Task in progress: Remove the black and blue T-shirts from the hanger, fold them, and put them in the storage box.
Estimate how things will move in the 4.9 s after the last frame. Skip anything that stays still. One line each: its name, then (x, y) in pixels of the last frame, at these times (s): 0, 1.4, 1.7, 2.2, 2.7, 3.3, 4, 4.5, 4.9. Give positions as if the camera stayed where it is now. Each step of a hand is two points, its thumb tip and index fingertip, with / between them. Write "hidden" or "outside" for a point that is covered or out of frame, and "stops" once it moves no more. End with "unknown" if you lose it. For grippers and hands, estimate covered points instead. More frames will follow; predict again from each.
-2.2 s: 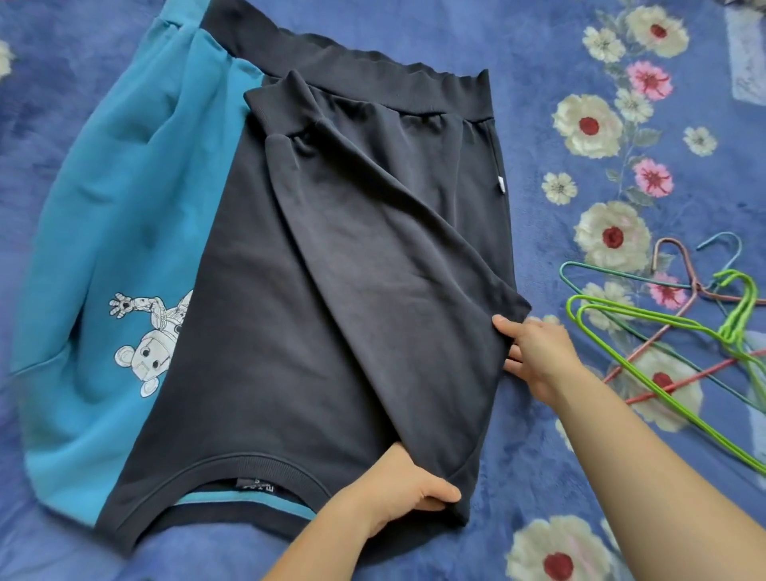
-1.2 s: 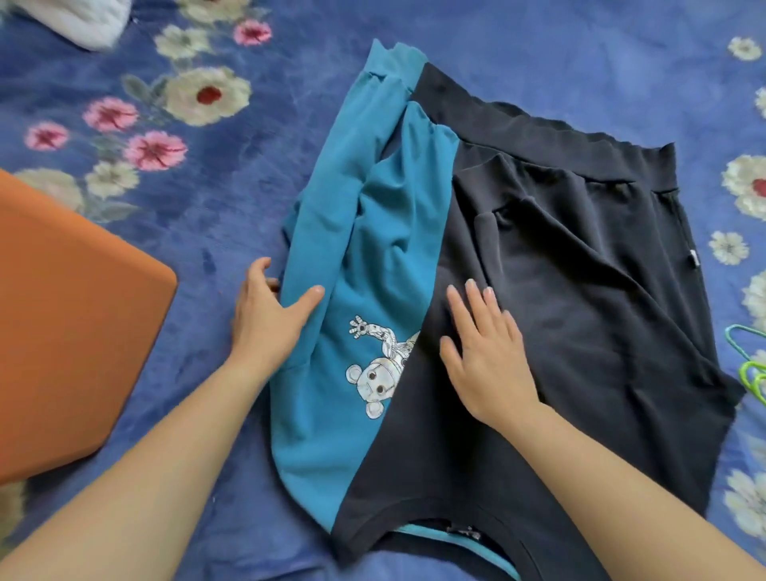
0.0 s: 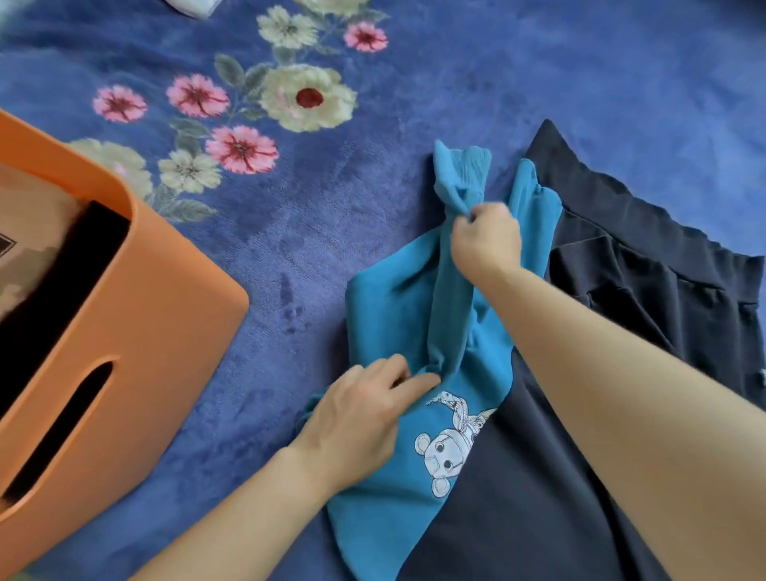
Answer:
black and blue sweatshirt: (539, 395) (569, 427) (577, 433) (553, 513) (653, 501) (650, 388) (581, 361) (604, 372) (536, 499)
left hand: (380, 407)/(431, 370) (404, 432)/(371, 419) (409, 469)/(386, 485) outside (427, 487)/(458, 469) (542, 206)/(536, 228) (455, 254)/(427, 273) (443, 315)/(404, 362) (337, 479)/(309, 459)
right hand: (464, 217)/(466, 230) (710, 540)/(729, 537) outside outside outside outside (694, 362)/(709, 340) (757, 473)/(753, 524) outside

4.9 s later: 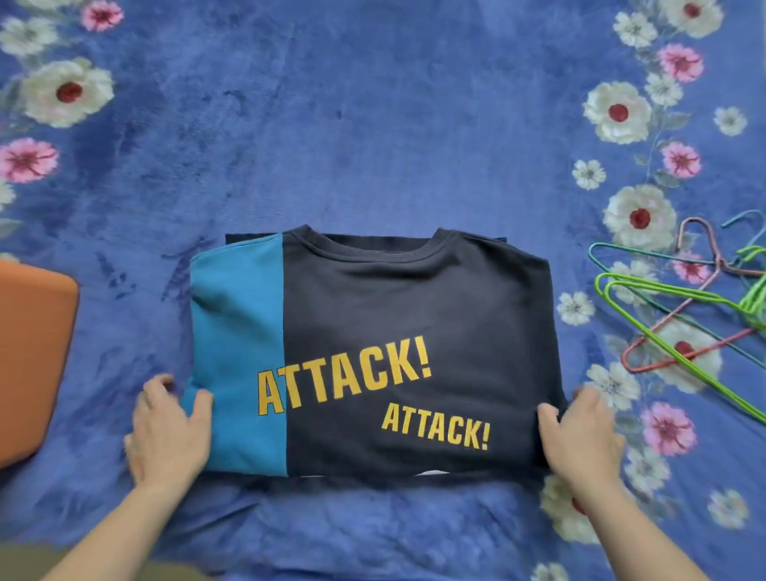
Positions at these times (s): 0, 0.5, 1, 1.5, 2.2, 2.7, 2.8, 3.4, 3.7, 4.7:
black and blue sweatshirt: (377, 357) (370, 354) (364, 350) (366, 357) (277, 360) (249, 365) (255, 370) (249, 365) (278, 361) (277, 360)
left hand: (201, 395)/(173, 389) (365, 285)/(357, 245) (376, 321)/(357, 278) (411, 386)/(398, 342) (169, 338)/(207, 316) (196, 398)/(205, 373) (200, 407)/(211, 384) (195, 288)/(178, 263) (265, 311)/(264, 270) (130, 427)/(201, 388)
right hand: (551, 412)/(571, 411) (404, 274)/(413, 235) (526, 328)/(550, 325) (513, 376)/(507, 374) (185, 390)/(210, 327) (298, 333)/(317, 282) (279, 348)/(295, 295) (328, 320)/(345, 273) (309, 349)/(321, 297) (402, 438)/(335, 395)

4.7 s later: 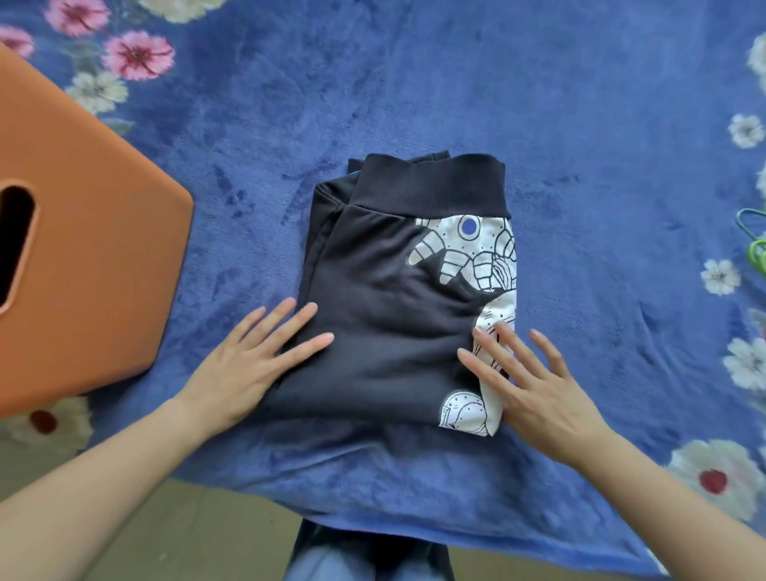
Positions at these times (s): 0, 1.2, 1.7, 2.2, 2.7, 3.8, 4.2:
black and blue sweatshirt: (401, 300) (434, 257) (441, 252) (435, 263) (438, 269) hidden outside
left hand: (247, 355)/(322, 321) (324, 216)/(331, 252) (412, 218)/(391, 180) (407, 215)/(383, 193) (408, 214)/(383, 223) unknown
right hand: (523, 396)/(465, 341) (523, 211)/(533, 259) (495, 214)/(500, 175) (482, 220)/(476, 195) (479, 282)/(440, 294) unknown

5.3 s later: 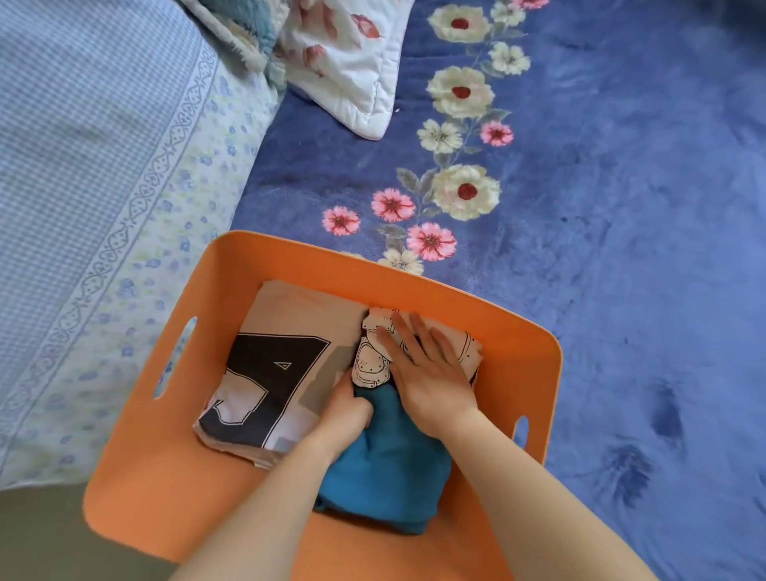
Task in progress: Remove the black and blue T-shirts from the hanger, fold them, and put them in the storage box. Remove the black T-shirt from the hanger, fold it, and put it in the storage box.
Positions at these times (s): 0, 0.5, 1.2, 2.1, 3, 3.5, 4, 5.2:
black and blue sweatshirt: (397, 425) (399, 420) (422, 448) hidden hidden hidden hidden hidden
left hand: (362, 416)/(377, 364) (340, 490)/(335, 411) (421, 458)/(398, 392) outside unknown
right hand: (398, 367)/(386, 334) (393, 496)/(420, 375) (521, 500)/(505, 452) outside unknown

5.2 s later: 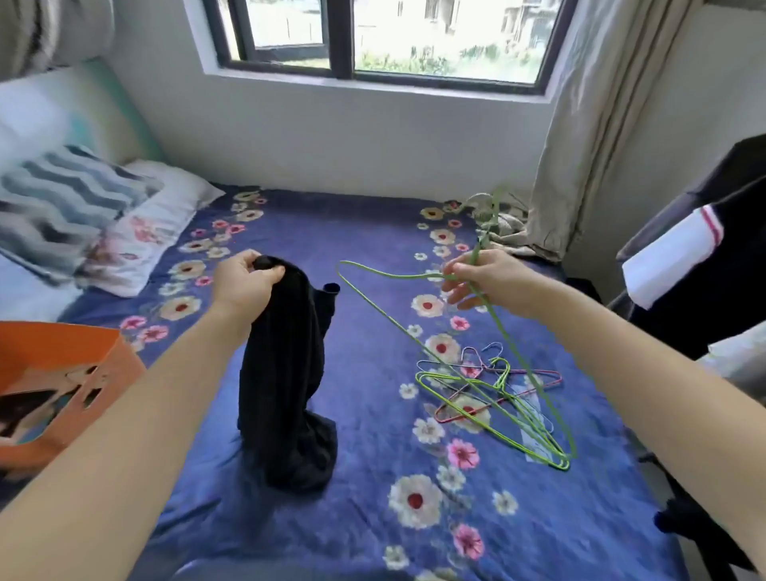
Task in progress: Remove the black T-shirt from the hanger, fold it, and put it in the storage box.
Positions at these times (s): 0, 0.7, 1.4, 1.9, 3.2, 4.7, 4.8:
black T-shirt with gray square: (285, 371) (321, 407) (279, 341) (288, 305) (320, 365) (305, 379) (307, 379)
green hanger: (479, 305) (506, 381) (494, 397) stops
left hand: (282, 267)/(279, 272) (349, 344)/(350, 330) (188, 260)/(208, 253) (182, 226)/(167, 218) (201, 414)/(218, 392) (320, 496)/(334, 488) (324, 490)/(332, 493)
right hand: (454, 269)/(448, 278) (485, 358)/(490, 359) (336, 272)/(346, 279) (388, 238)/(397, 231) (362, 412)/(368, 396) (435, 447)/(438, 443) (448, 451)/(452, 441)

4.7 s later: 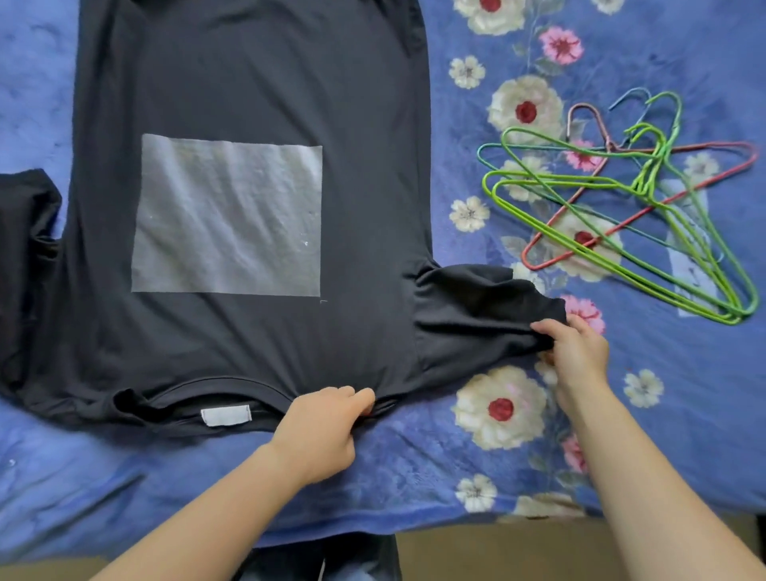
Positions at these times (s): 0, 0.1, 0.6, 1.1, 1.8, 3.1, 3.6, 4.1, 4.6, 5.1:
black T-shirt with gray square: (251, 204) (257, 203) (265, 205) (307, 194) (284, 209) (247, 214) (251, 219) (261, 227) (256, 224) (238, 219)
left hand: (337, 437)/(359, 416) (344, 435)/(359, 434) (454, 282)/(469, 279) (485, 292)/(490, 290) (496, 342)/(503, 308) (297, 319)/(306, 282) (412, 472)/(440, 412) (409, 446)/(434, 417) (200, 465)/(230, 372) (128, 411)/(147, 380)
right hand: (536, 321)/(549, 318) (570, 333)/(590, 323) (529, 352)/(530, 352) (537, 380)/(539, 376) (561, 356)/(571, 352) (396, 259)/(399, 254) (434, 256)/(451, 269) (435, 273)/(446, 297) (410, 372)/(415, 392) (377, 374)/(414, 335)

